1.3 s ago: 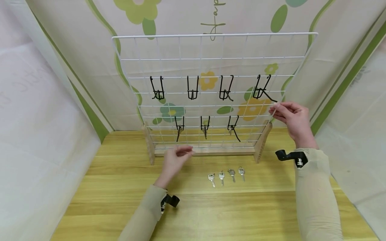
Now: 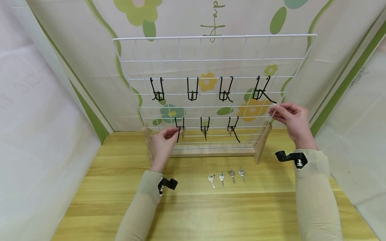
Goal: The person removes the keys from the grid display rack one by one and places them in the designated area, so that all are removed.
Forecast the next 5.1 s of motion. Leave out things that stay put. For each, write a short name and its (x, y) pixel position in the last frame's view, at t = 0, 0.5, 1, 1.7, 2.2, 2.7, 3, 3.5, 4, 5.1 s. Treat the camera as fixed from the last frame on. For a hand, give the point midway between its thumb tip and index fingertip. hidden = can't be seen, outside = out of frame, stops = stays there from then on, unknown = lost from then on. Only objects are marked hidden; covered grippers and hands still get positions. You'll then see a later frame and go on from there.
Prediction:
silver key: (182, 133) (182, 133) (179, 140) (180, 148) (186, 163) (195, 177) (198, 182) stops
left hand: (179, 130) (179, 131) (176, 136) (176, 146) (184, 159) (193, 172) (196, 178) (197, 180) (196, 181) (199, 148)

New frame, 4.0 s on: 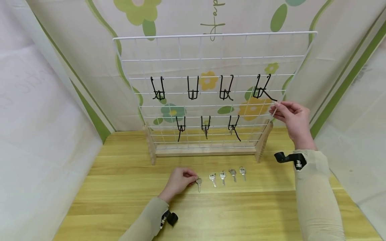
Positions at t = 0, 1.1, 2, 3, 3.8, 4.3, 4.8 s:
silver key: (206, 133) (206, 133) (206, 133) (207, 141) (205, 151) (192, 159) (188, 166)
left hand: (197, 180) (199, 147) (205, 130) (205, 136) (203, 147) (191, 156) (185, 164)

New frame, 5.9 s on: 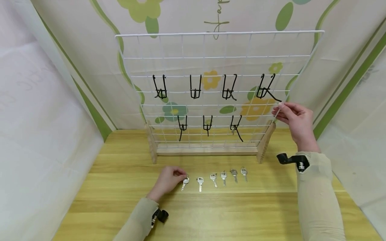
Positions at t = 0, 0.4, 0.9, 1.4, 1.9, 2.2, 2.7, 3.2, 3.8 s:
silver key: (233, 131) (233, 131) (233, 131) (233, 131) (234, 131) (235, 132) (236, 133) (239, 147) (183, 170)
left hand: (186, 178) (186, 179) (186, 177) (217, 147) (235, 131) (237, 131) (239, 131) (241, 143) (185, 166)

